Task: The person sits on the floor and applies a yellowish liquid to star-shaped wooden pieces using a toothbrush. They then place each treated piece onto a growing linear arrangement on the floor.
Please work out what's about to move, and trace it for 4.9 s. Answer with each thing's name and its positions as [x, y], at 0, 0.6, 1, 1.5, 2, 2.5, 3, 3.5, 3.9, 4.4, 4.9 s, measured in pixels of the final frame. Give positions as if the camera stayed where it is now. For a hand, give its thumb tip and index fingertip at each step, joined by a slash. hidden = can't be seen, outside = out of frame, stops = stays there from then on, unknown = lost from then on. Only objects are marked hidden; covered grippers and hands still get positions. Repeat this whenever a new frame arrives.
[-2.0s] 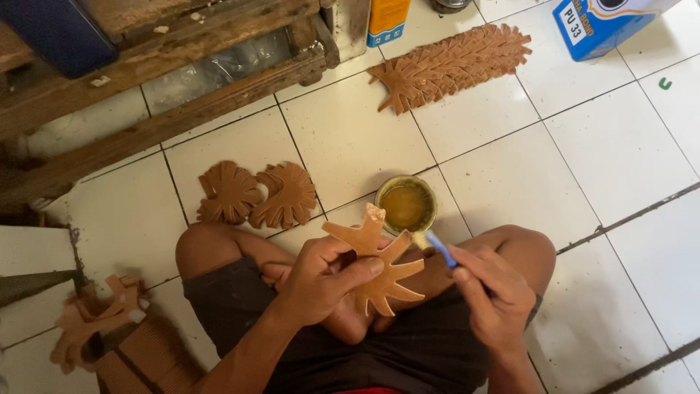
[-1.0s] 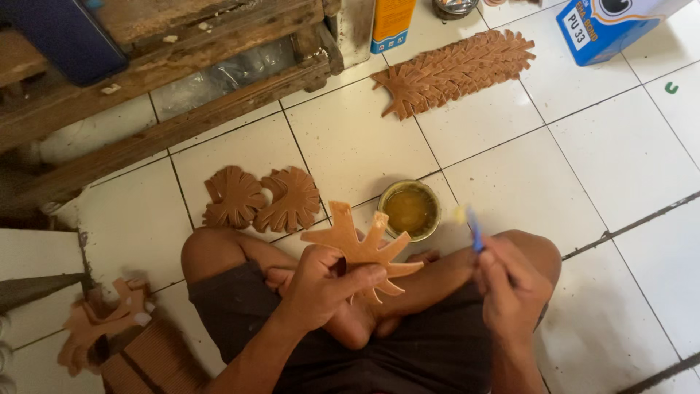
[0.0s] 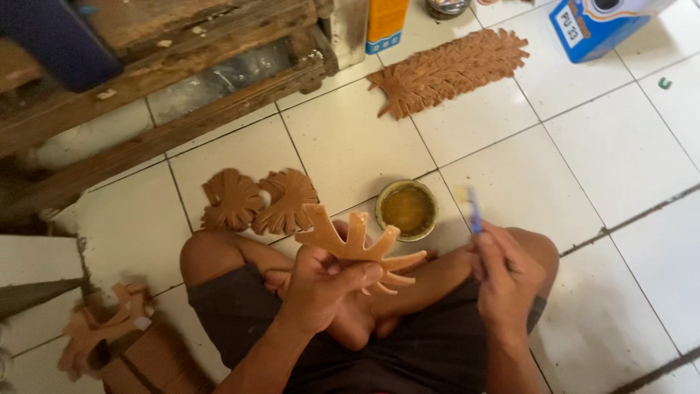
blue toothbrush: [475, 213] [444, 253] [438, 242] [453, 237] [433, 234] [419, 237] [490, 212] [416, 235] [436, 228] [423, 244] [414, 213]
brown star-shaped cutout: [355, 250] [356, 248] [359, 249] [363, 246] [333, 225] [333, 226] [329, 223] [332, 217] [330, 213] [339, 213] [293, 203]
left hand: [370, 267]/[374, 249] [371, 248]/[365, 224] [375, 252]/[373, 229] [386, 258]/[389, 243] [354, 232]/[363, 217] [353, 236]/[358, 215] [350, 237]/[351, 212] [356, 221]/[368, 207] [352, 219]/[360, 201] [355, 223]/[370, 212] [315, 213]/[318, 205]
right hand: [481, 237]/[475, 221] [457, 267]/[453, 247] [455, 260]/[452, 247] [428, 252]/[426, 248] [448, 261]/[438, 241] [438, 257]/[432, 238] [488, 233]/[480, 218] [431, 254]/[428, 236] [445, 252]/[440, 236] [405, 257]/[408, 253] [418, 219]/[418, 214]

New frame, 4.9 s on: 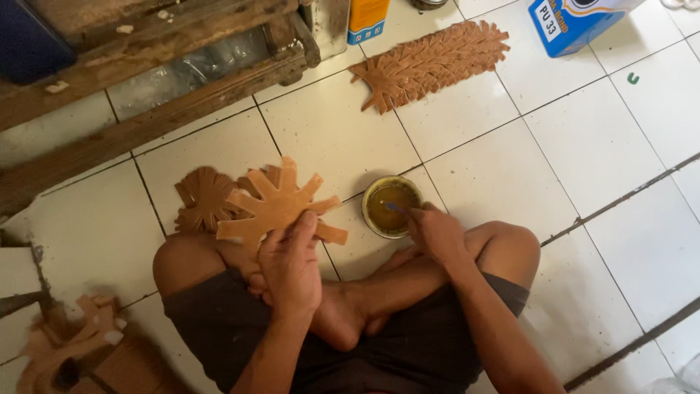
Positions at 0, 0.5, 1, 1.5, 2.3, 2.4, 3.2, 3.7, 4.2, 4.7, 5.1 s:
blue toothbrush: [402, 211] [477, 226] [491, 215] [437, 225] [428, 237] [417, 234] [450, 174] [459, 160] [463, 146] stops
brown star-shaped cutout: [280, 208] [326, 204] [331, 214] [340, 224] [321, 205] [328, 205] [360, 130] [359, 121] [368, 81] stops
left hand: [304, 218]/[308, 209] [352, 219]/[355, 209] [356, 230]/[364, 224] [369, 232]/[376, 226] [354, 218]/[361, 209] [362, 219]/[368, 212] [358, 145]/[361, 150] [352, 133]/[356, 137] [365, 83]/[368, 88] stops
right hand: [407, 218]/[407, 212] [486, 245]/[485, 231] [494, 228]/[482, 221] [426, 253]/[423, 233] [436, 258]/[431, 240] [432, 257]/[428, 242] [456, 189]/[453, 177] [467, 169]/[464, 164] [468, 158]/[462, 156] stops

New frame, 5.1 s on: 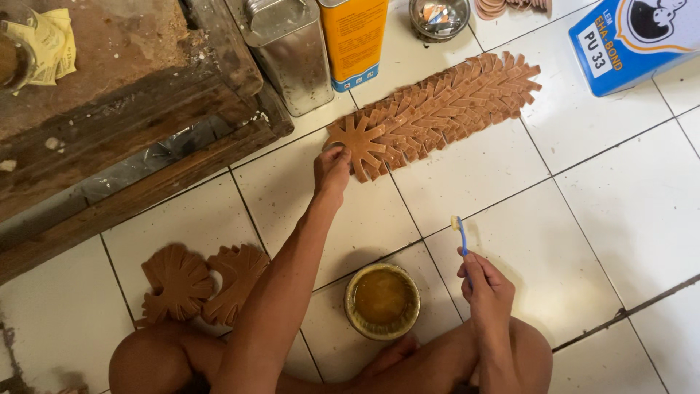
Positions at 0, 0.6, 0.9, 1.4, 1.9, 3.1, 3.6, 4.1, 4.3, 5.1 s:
blue toothbrush: [464, 241] [461, 250] [440, 263] [440, 246] [441, 246] [426, 262] [399, 281] [356, 314] [329, 327] outside
brown star-shaped cutout: [176, 282] [176, 282] [176, 282] [176, 282] [176, 282] [176, 282] [176, 282] [170, 282] [174, 278] outside
round bowl of yellowish glue: [382, 301] [382, 301] [382, 301] [382, 301] [382, 301] [384, 301] [344, 295] stops
left hand: [348, 147]/[355, 153] [315, 201]/[313, 192] [291, 211]/[298, 211] [344, 145]/[344, 150] [345, 145]/[346, 148] [222, 290]/[225, 279] [115, 320]/[118, 308] [159, 313]/[139, 304] [152, 312]/[142, 308] outside
right hand: [470, 258]/[461, 250] [451, 265]/[449, 263] [430, 279]/[425, 281] [433, 260]/[427, 259] [435, 258]/[427, 257] [422, 280]/[417, 269] [390, 298]/[393, 282] [368, 331]/[368, 314] [338, 338]/[337, 323] outside

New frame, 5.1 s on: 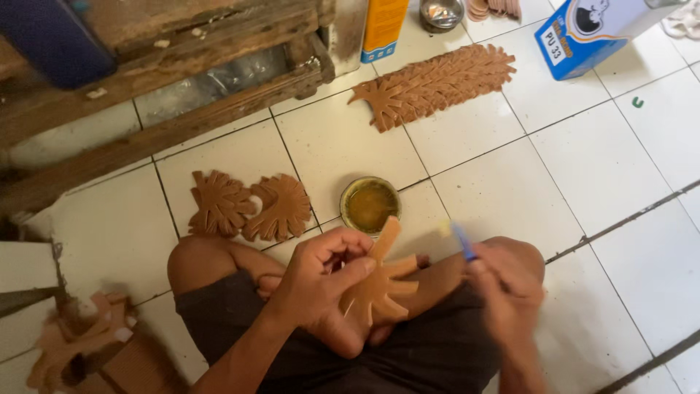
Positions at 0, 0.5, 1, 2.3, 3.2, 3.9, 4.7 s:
blue toothbrush: [464, 243] [416, 258] [394, 212] [421, 255] [427, 259] [419, 249] [417, 256]
brown star-shaped cutout: [374, 282] [358, 299] [347, 268] [361, 282] [362, 277] [367, 282] [353, 275]
left hand: [366, 264]/[370, 249] [354, 276]/[368, 251] [341, 275]/[345, 258] [362, 271]/[373, 248] [363, 276]/[375, 256] [369, 275]/[384, 260] [361, 272]/[369, 243]
right hand: [479, 260]/[474, 246] [428, 270]/[422, 254] [410, 232]/[405, 219] [434, 264]/[430, 250] [445, 281]/[441, 263] [439, 269]/[436, 258] [431, 273]/[427, 256]

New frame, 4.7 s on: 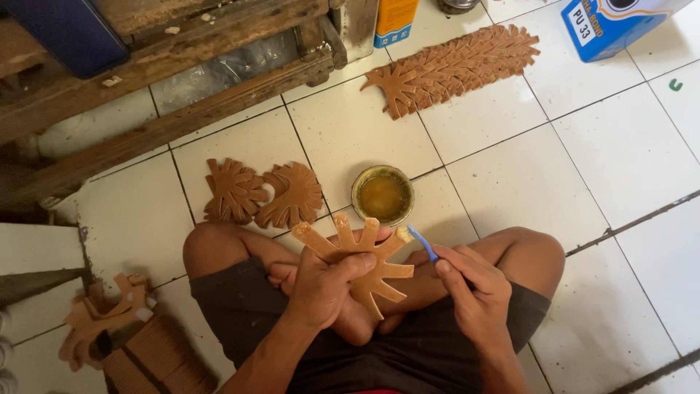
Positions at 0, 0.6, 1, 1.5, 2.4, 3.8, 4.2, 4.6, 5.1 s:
blue toothbrush: [425, 245] [431, 238] [412, 228] [399, 199] [431, 225] [444, 236] [440, 236] [420, 229] [432, 234]
brown star-shaped cutout: [361, 263] [364, 263] [333, 246] [293, 226] [355, 220] [352, 218] [354, 216] [329, 204] [325, 203]
left hand: [368, 259]/[376, 231] [371, 263]/[383, 234] [333, 248]/[341, 225] [314, 238]/[311, 212] [371, 235]/[372, 203] [365, 224]/[362, 200] [381, 231]/[381, 212] [356, 216]/[362, 203] [349, 215]/[345, 194]
right hand: [440, 262]/[436, 245] [449, 253]/[443, 238] [431, 244]/[425, 230] [410, 210]/[408, 203] [449, 239]/[445, 224] [455, 248]/[451, 234] [429, 247]/[432, 241] [431, 251]/[430, 233] [438, 248]/[436, 230]

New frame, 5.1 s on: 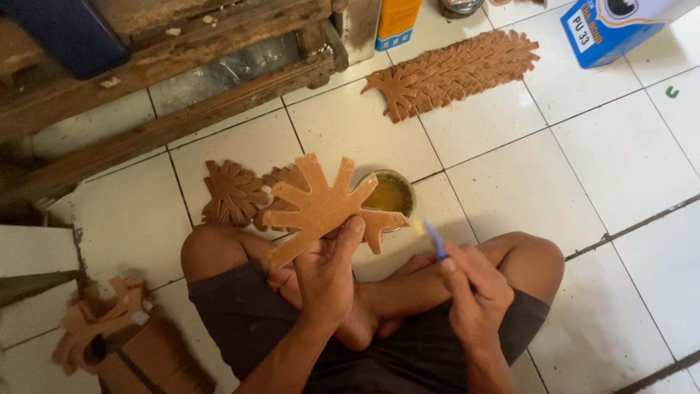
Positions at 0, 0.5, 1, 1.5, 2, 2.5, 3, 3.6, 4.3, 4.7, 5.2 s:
blue toothbrush: [436, 242] [443, 212] [500, 187] [473, 175] [470, 174] [469, 175] [468, 175] [439, 188] [414, 207] [523, 220] [439, 237]
brown star-shaped cutout: [328, 210] [343, 202] [352, 150] [368, 108] [385, 91] stops
brown star-shaped cutout: [280, 186] [280, 186] [280, 186] [280, 186] [280, 186] [280, 186] [280, 186] [295, 194] [295, 193] [375, 235] [381, 288]
left hand: [354, 223]/[349, 201] [367, 219]/[364, 194] [354, 159]/[352, 156] [364, 107]/[367, 110] [377, 87]/[380, 95] [377, 89]/[379, 99] [358, 111]/[352, 102] [287, 193]/[281, 188] [297, 204]/[289, 198] [363, 237]/[366, 228] [379, 273]/[391, 248]
right hand: [442, 257]/[441, 238] [455, 231]/[450, 225] [505, 194]/[495, 189] [479, 188]/[470, 184] [476, 182]/[465, 181] [475, 181]/[464, 180] [475, 185]/[465, 181] [447, 201]/[445, 193] [432, 219]/[430, 210] [530, 240]/[530, 221] [455, 260]/[452, 241]

